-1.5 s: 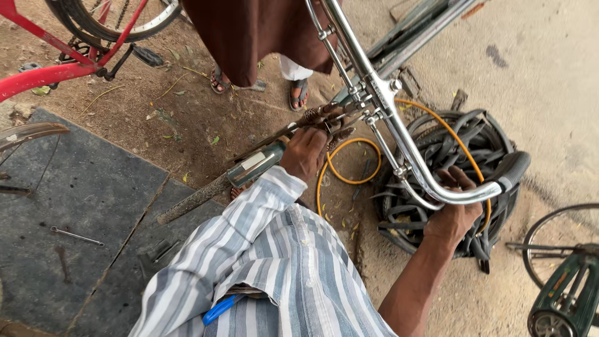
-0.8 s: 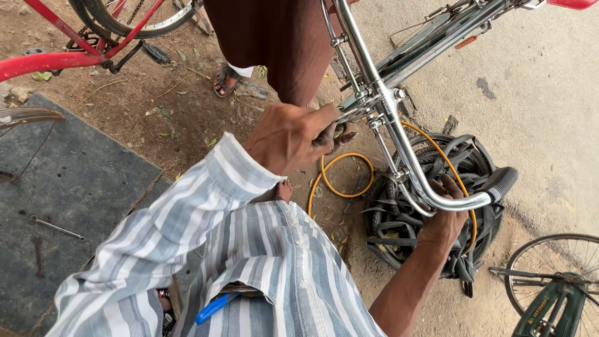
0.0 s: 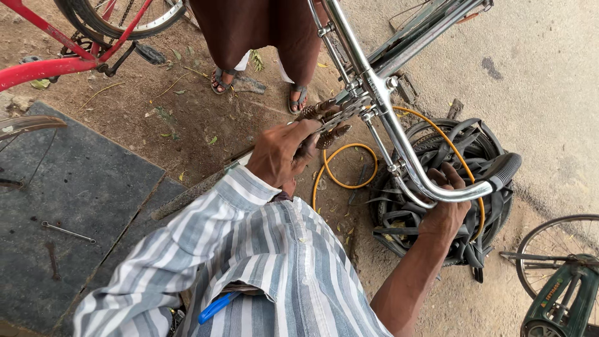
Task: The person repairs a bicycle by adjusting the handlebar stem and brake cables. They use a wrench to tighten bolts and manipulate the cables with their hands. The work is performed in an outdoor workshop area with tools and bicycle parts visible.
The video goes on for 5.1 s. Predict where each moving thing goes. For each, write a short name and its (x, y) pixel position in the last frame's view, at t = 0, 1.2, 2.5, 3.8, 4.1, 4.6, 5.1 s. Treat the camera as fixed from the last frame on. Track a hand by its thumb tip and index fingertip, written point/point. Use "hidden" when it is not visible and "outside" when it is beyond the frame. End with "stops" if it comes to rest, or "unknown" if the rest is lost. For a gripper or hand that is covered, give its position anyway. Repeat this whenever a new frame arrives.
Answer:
flat multi-hole spanner: (332, 120) hidden (340, 116) (343, 114) (351, 133) (365, 170) (381, 212)
left hand: (314, 142)/(318, 127) (317, 124)/(328, 117) (321, 135)/(335, 113) (318, 131)/(333, 113) (326, 124)/(327, 120) (338, 165)/(343, 160) (350, 144)/(357, 133)
right hand: (443, 182)/(447, 167) (444, 183)/(446, 167) (443, 182)/(446, 167) (448, 176)/(447, 166) (445, 180)/(445, 167) (429, 221)/(438, 203) (408, 213)/(391, 197)

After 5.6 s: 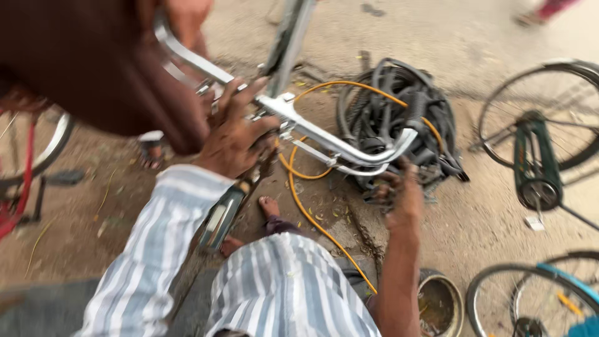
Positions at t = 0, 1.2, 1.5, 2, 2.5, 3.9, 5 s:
green bicycle with chrome handlebar: (281, 107) (277, 109) (279, 110) (281, 107) (284, 108) (288, 111) (295, 107)
flat multi-hole spanner: (401, 187) (396, 169) (397, 169) (398, 168) (398, 168) (399, 169) (332, 182)
right hand: (417, 167)/(401, 158) (394, 148)/(384, 141) (393, 149)/(385, 141) (394, 150)/(384, 144) (392, 149)/(386, 143) (397, 148)/(403, 143) (325, 166)/(321, 162)

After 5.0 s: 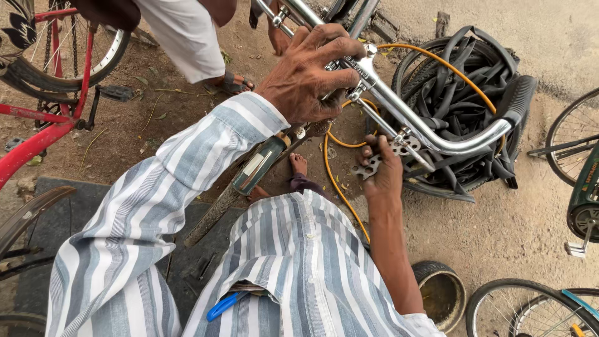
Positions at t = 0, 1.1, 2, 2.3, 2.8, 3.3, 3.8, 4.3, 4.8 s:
green bicycle with chrome handlebar: (361, 64) (357, 58) (330, 51) stops
flat multi-hole spanner: (386, 157) (370, 107) (285, 280) (282, 264) (248, 228) (252, 240) (240, 294) (313, 230) (370, 195)
small metal nut: hidden hidden hidden (251, 237) (251, 237) (247, 257) (237, 304) (294, 249) hidden
left hand: (337, 100)/(348, 84) (293, 98)/(301, 109) (285, 293)/(292, 279) (302, 290)/(313, 283) (297, 263)/(301, 263) (309, 271)/(310, 262) (273, 314)/(275, 302) (292, 266)/(291, 256) (297, 149)/(299, 150)
right hand: (383, 138)/(379, 132) (348, 96)/(351, 88) (291, 294)/(288, 293) (286, 271)/(285, 269) (253, 232)/(246, 231) (249, 244)/(250, 242) (243, 306)/(238, 302) (297, 248)/(294, 237) (365, 185)/(351, 187)

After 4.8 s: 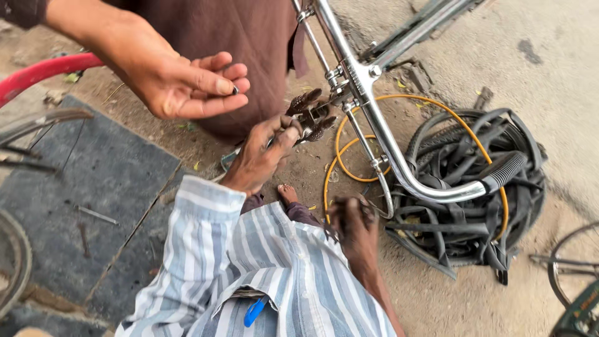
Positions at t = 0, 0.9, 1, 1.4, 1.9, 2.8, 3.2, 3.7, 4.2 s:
green bicycle with chrome handlebar: (361, 79) (369, 97) (368, 99) (364, 96) (366, 94) (362, 89) (356, 92) (342, 86) (344, 86)
flat multi-hole spanner: (354, 213) (421, 223) (425, 223) (428, 220) (421, 222) (420, 221) (387, 222) (353, 163) (335, 191)
left hand: (296, 133)/(299, 138) (327, 89)/(323, 96) (328, 90)/(322, 96) (327, 89)/(326, 92) (333, 86)/(328, 96) (334, 88)/(331, 102) (334, 90)/(332, 105) (336, 90)/(333, 101) (339, 94)/(335, 104)
right hand: (352, 201)/(339, 199) (438, 200)/(430, 205) (440, 199)/(432, 203) (443, 198)/(433, 194) (435, 197)/(425, 188) (438, 204)/(428, 183) (407, 208)/(399, 191) (339, 149)/(345, 138) (330, 171)/(325, 162)

